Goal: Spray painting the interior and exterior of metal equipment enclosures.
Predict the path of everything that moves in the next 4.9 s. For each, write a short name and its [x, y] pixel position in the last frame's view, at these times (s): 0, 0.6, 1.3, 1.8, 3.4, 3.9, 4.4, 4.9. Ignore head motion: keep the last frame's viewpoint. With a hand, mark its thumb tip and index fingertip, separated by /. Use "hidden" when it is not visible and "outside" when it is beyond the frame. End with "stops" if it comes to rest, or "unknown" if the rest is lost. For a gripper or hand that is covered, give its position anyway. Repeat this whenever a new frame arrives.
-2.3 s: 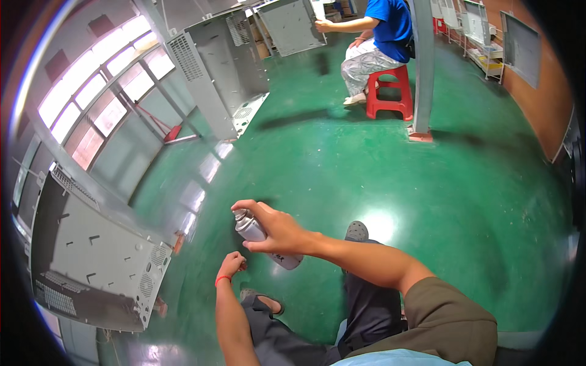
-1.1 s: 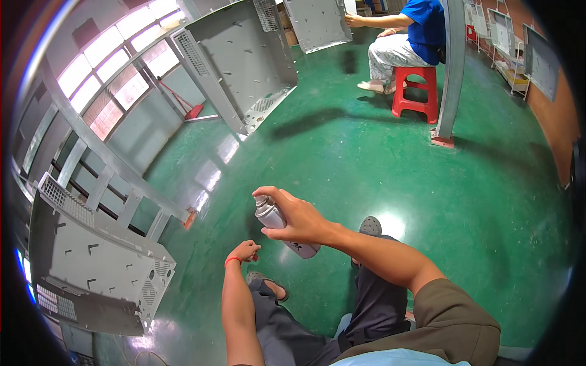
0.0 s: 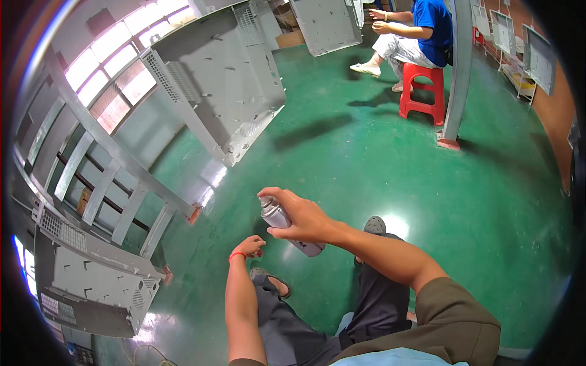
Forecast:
white spray paint can: [291, 227] [300, 210] [301, 193] [310, 160] [255, 27] [247, 47] [210, 46] [209, 59]
grey vented metal enclosure: [218, 82] [218, 82] [218, 82] [218, 82] [218, 82] [189, 70] [187, 67] [193, 66]
left hand: [265, 243]/[263, 244] [270, 233]/[268, 235] [272, 222]/[270, 225] [278, 213]/[276, 215] [251, 120]/[260, 124] [238, 127]/[246, 126] [231, 136]/[236, 132] [239, 140]/[246, 135]
right hand: [274, 231]/[265, 195] [284, 215]/[274, 180] [286, 198]/[276, 165] [296, 158]/[296, 124] [241, 26]/[249, 2] [231, 51]/[237, 19] [192, 52]/[193, 14] [191, 67]/[187, 30]

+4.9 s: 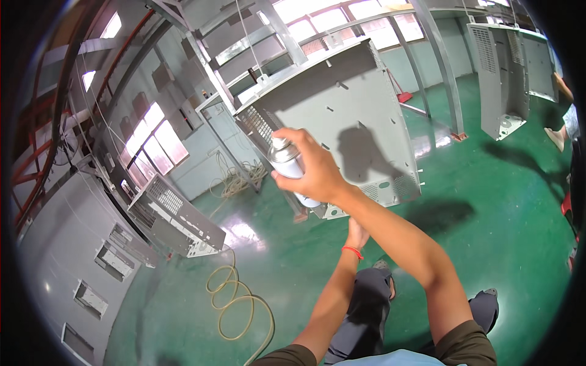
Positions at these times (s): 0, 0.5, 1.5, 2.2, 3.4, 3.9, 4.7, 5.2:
white spray paint can: [295, 172] [387, 201] [474, 223] [466, 206] [471, 214] [477, 214] [454, 73] [444, 78]
grey vented metal enclosure: [331, 128] [329, 133] hidden hidden [234, 186] stops
left hand: [359, 208]/[371, 205] [351, 205]/[362, 203] [412, 249]/[409, 248] [417, 245]/[419, 243] [429, 243]/[431, 243] [440, 244]/[442, 246] [423, 242]/[427, 243] [426, 243]/[427, 241]
right hand: [277, 176]/[278, 135] [370, 203]/[377, 165] [467, 206]/[485, 182] [450, 201]/[470, 175] [466, 199]/[483, 181] [473, 198]/[489, 181] [446, 74]/[448, 50] [439, 77]/[440, 53]

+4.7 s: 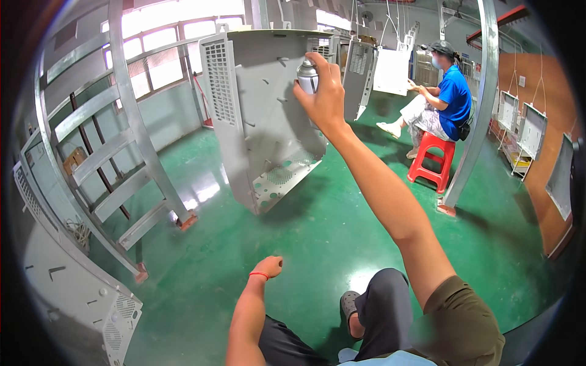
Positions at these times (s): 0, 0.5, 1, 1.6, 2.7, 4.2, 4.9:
white spray paint can: [309, 84] [297, 90] [306, 149] [230, 143] [322, 189] [345, 181] [354, 171]
grey vented metal enclosure: [267, 114] [267, 114] [267, 114] [225, 120] [236, 126] stops
left hand: [275, 267]/[279, 265] [278, 267]/[278, 263] [270, 215]/[272, 217] [254, 196]/[266, 207] [286, 235]/[282, 231] [313, 249]/[305, 247] [323, 235]/[316, 233]
right hand: [297, 85]/[311, 56] [289, 89]/[301, 59] [291, 132]/[320, 108] [208, 136]/[224, 80] [307, 190]/[304, 152] [337, 172]/[340, 154] [346, 163]/[349, 146]

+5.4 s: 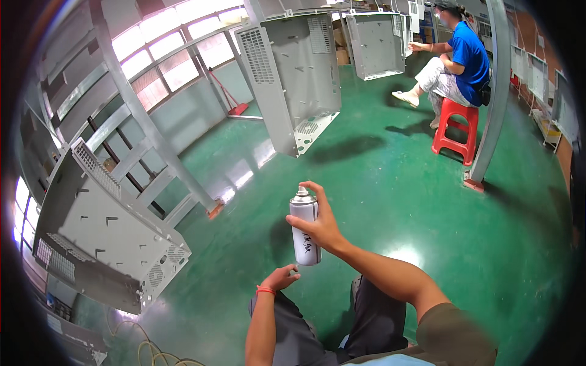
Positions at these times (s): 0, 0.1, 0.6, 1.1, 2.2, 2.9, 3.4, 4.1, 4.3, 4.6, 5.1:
white spray paint can: [305, 229] [305, 229] [309, 222] [323, 212] [320, 216] [324, 215] [329, 197] [265, 93] [254, 114] [220, 159] [186, 155]
grey vented metal enclosure: [291, 81] [291, 81] [291, 81] [291, 81] [291, 81] [291, 81] [291, 81] [291, 81] [291, 81] [210, 128] [216, 122]
left hand: [300, 276]/[296, 271] [300, 276]/[296, 271] [303, 272]/[298, 267] [357, 297]/[354, 291] [369, 316]/[370, 312] [333, 278]/[332, 271] [284, 260]/[282, 257] [287, 213]/[286, 212] [259, 199]/[262, 197] [253, 195]/[260, 196] [247, 207]/[248, 204]
right hand: [290, 219]/[303, 185] [289, 219]/[301, 186] [293, 213]/[305, 180] [302, 205]/[313, 173] [303, 208]/[313, 176] [307, 204]/[319, 175] [313, 188]/[327, 156] [253, 98]/[260, 67] [240, 117]/[244, 83] [202, 163]/[203, 119] [178, 172]/[168, 127]

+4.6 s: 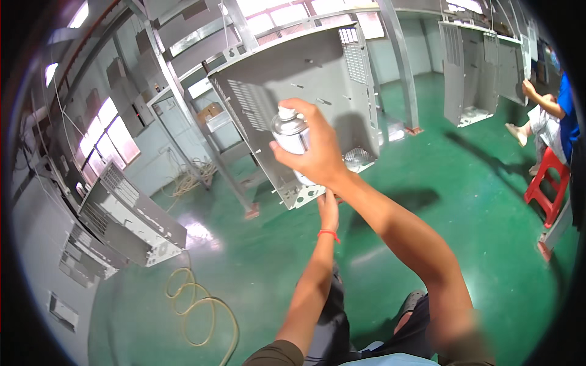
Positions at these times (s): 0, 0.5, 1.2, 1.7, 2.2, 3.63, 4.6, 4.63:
white spray paint can: [295, 146] [261, 134] [423, 198] [436, 193] [438, 189] [456, 177] [458, 173] [458, 172]
grey vented metal enclosure: [298, 112] [308, 106] [399, 111] stops
left hand: [328, 184]/[336, 187] [319, 193]/[322, 191] [352, 221]/[349, 221] [368, 224]/[366, 224] [381, 222]/[378, 222] [400, 215]/[393, 217] [404, 211]/[398, 213] [403, 211]/[398, 213]
right hand: [277, 145]/[285, 104] [250, 147]/[248, 105] [412, 186]/[422, 163] [428, 178]/[442, 157] [429, 175]/[438, 154] [466, 154]/[452, 160] stops

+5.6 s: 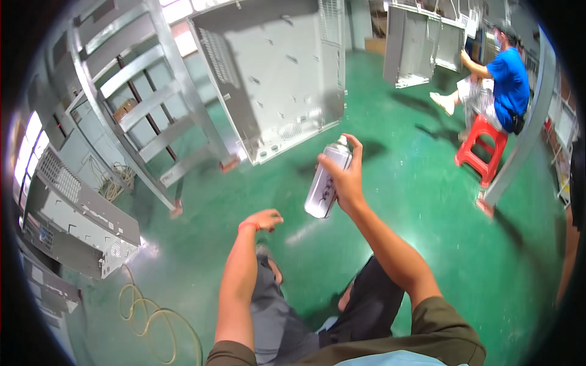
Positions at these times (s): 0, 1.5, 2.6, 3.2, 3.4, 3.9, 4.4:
white spray paint can: [328, 178] [287, 97] [328, 108] [387, 141] [380, 135] [384, 132] [387, 132]
left hand: [279, 222]/[275, 220] [303, 198]/[298, 200] [323, 187]/[316, 189] [328, 180]/[322, 182] [323, 179]/[317, 182] [324, 178]/[319, 180] [327, 179]/[322, 181]
right hand: [319, 156]/[334, 138] [268, 88]/[294, 49] [314, 101]/[329, 67] [391, 121]/[394, 117] [385, 117]/[387, 114] [386, 112]/[388, 111] [389, 112]/[391, 111]

